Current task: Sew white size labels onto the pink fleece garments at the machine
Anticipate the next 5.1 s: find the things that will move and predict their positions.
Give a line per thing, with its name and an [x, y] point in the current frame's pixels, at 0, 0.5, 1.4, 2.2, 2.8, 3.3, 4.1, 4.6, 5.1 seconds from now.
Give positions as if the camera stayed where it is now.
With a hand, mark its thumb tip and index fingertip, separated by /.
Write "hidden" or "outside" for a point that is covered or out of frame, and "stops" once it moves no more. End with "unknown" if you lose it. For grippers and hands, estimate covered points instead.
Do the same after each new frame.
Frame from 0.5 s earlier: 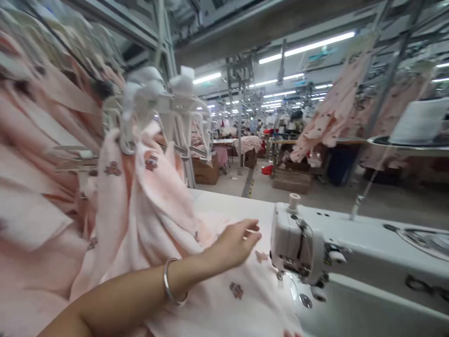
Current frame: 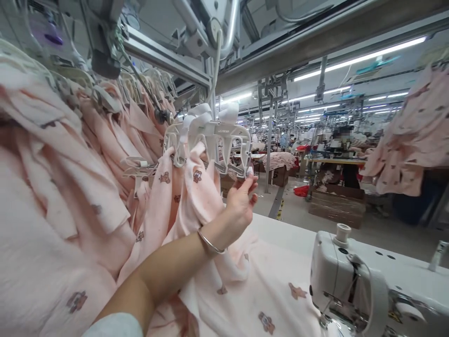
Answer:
small white size label: [250, 172] outside outside outside outside outside outside outside outside
left hand: [252, 174]/[250, 178] outside outside [307, 334]/outside outside outside outside outside outside

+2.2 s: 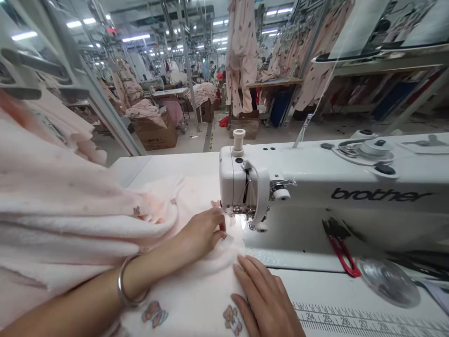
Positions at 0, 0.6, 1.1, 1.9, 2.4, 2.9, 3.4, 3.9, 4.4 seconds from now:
pink fleece garment with bear print: [126, 234] [137, 234] [140, 234] [138, 234] [137, 234] [138, 235] [139, 234] [135, 240] [136, 237]
small white size label: [227, 234] [232, 244] [232, 246] [233, 246] [233, 249] stops
left hand: [221, 232]/[221, 235] [232, 238]/[228, 244] [232, 240]/[228, 246] [231, 241]/[227, 244] [221, 275]/[236, 255] [219, 270]/[237, 254] stops
right hand: [241, 295]/[236, 271] [243, 266]/[247, 246] [244, 270]/[240, 252] [246, 268]/[242, 252] [246, 268]/[242, 253] [247, 269]/[241, 253] [247, 266]/[241, 253] [258, 262]/[252, 253] [263, 272]/[244, 253]

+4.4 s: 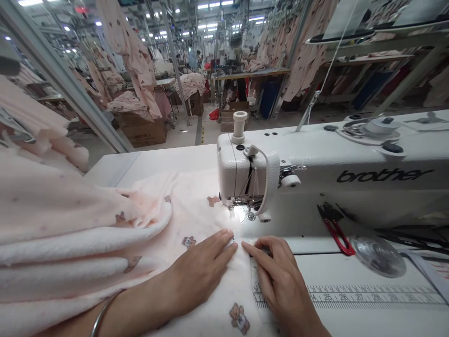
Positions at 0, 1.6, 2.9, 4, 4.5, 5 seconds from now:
pink fleece garment with bear print: [130, 239] [132, 227] [142, 217] hidden hidden hidden
small white size label: [236, 242] [231, 224] [229, 219] [216, 231] hidden hidden
left hand: [221, 262]/[238, 245] [221, 244]/[232, 228] [221, 232]/[232, 222] unknown
right hand: [266, 260]/[246, 244] [261, 234]/[240, 222] [264, 242]/[237, 219] unknown

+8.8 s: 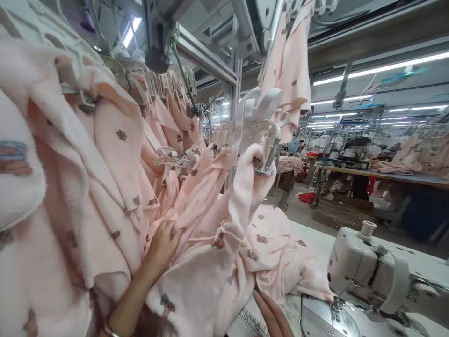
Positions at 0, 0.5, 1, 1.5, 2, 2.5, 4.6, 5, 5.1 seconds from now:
pink fleece garment with bear print: [214, 243] [202, 253] [176, 218] [206, 261] [197, 249] [212, 269] [348, 328] [227, 256] [223, 250]
left hand: [180, 228]/[177, 225] [168, 224]/[166, 225] outside/[38, 94] [212, 261]/[216, 250] [196, 220]/[194, 217] [172, 216]/[171, 217] [390, 208]/[357, 147] [291, 311]/[308, 302] [305, 330]/[318, 312]

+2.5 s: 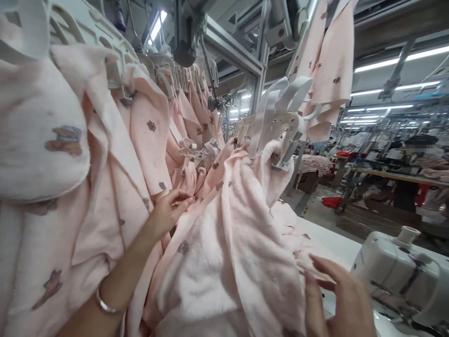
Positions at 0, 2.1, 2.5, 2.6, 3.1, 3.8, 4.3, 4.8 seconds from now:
pink fleece garment with bear print: [228, 253] [374, 320] [242, 245] [237, 240] [225, 224] [237, 235] [247, 227] [247, 227]
small white size label: hidden hidden [269, 163] [269, 163] [269, 163] [269, 163] [272, 169] outside
left hand: [195, 200]/[193, 201] [444, 202]/[409, 135] [306, 305]/[326, 300] [320, 325]/[337, 312] [314, 283]/[316, 283] [336, 293]/[336, 284] [272, 167]/[278, 163] outside/[348, 336]

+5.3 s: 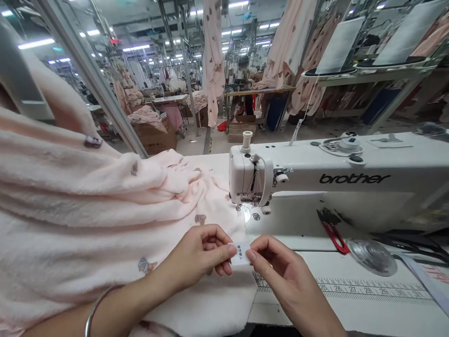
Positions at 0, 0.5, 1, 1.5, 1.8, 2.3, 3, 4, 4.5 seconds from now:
pink fleece garment with bear print: [126, 225] [145, 225] [153, 220] [155, 219] [153, 220] [151, 222] [153, 220] stops
small white size label: [240, 254] [240, 227] [241, 229] [241, 228] [241, 228] [241, 229] [241, 228] [240, 224] [239, 217]
left hand: [238, 245]/[230, 251] [239, 223]/[235, 227] [240, 225]/[236, 231] [240, 226]/[235, 231] [238, 226]/[235, 229] [234, 261]/[242, 236] [234, 258]/[242, 235] [232, 252]/[240, 231] [230, 245]/[238, 224]
right hand: [251, 250]/[254, 263] [250, 258]/[249, 257] [248, 251]/[249, 234] stops

